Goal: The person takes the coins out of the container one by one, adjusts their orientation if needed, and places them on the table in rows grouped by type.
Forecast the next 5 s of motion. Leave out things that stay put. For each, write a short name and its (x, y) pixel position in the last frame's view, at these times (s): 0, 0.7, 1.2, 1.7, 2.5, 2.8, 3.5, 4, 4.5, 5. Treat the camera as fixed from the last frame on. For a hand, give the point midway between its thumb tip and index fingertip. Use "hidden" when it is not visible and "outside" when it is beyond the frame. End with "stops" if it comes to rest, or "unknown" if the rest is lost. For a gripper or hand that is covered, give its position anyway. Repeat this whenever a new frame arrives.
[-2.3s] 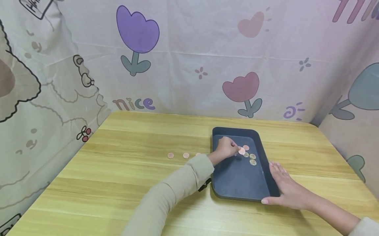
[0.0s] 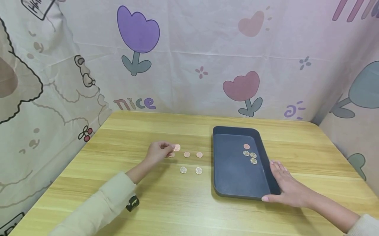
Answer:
copper coin: (176, 147) (159, 153) stops
left hand: (169, 149) (151, 155) (150, 157) (149, 151) (184, 146) (194, 147) (225, 147) (238, 146) (243, 151) (245, 153)

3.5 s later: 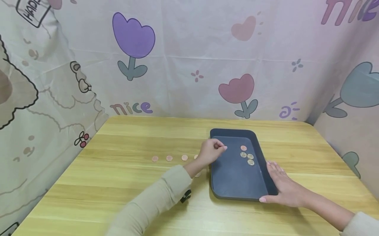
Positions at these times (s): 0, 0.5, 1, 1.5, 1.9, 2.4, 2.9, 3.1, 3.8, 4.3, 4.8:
gold coin: (243, 155) (243, 155) (243, 155) (244, 155) (244, 157) (241, 160) (239, 164) (239, 164) (228, 160) (208, 158) (183, 161)
left hand: (222, 149) (235, 147) (240, 152) (242, 155) (242, 157) (240, 161) (235, 164) (233, 164) (222, 160) (201, 159) (175, 164)

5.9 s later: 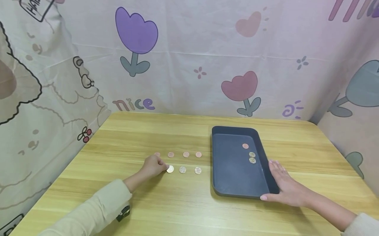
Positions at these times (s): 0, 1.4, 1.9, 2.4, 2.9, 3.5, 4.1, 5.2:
left hand: (161, 171) (199, 151) (223, 144) (247, 134) (256, 135) (252, 152) stops

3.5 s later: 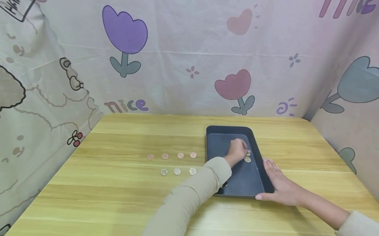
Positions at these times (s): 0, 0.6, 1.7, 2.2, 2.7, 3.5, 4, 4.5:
gold coin: (248, 154) (248, 154) (249, 152) (245, 151) (228, 154) (205, 161) (179, 163) (158, 167)
left hand: (246, 151) (245, 154) (244, 152) (239, 150) (223, 154) (197, 163) (171, 165) (149, 171)

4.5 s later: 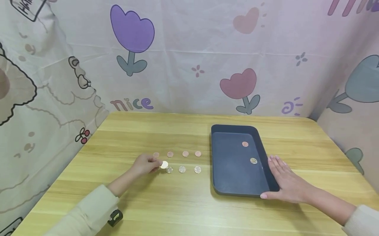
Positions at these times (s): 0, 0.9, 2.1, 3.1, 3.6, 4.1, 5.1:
gold coin: (164, 165) (153, 170) hidden (153, 170) stops
left hand: (155, 168) (144, 173) (181, 148) (227, 137) (249, 130) (257, 135) (251, 161)

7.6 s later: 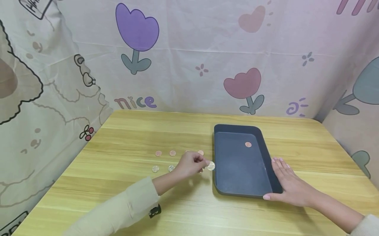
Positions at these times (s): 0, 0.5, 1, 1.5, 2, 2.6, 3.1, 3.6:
gold coin: (211, 166) (184, 166) (154, 164) (141, 168) (138, 169) (139, 169) hidden hidden
left hand: (204, 166) (177, 166) (146, 167) (131, 170) (127, 172) (138, 158) (163, 149) (188, 143)

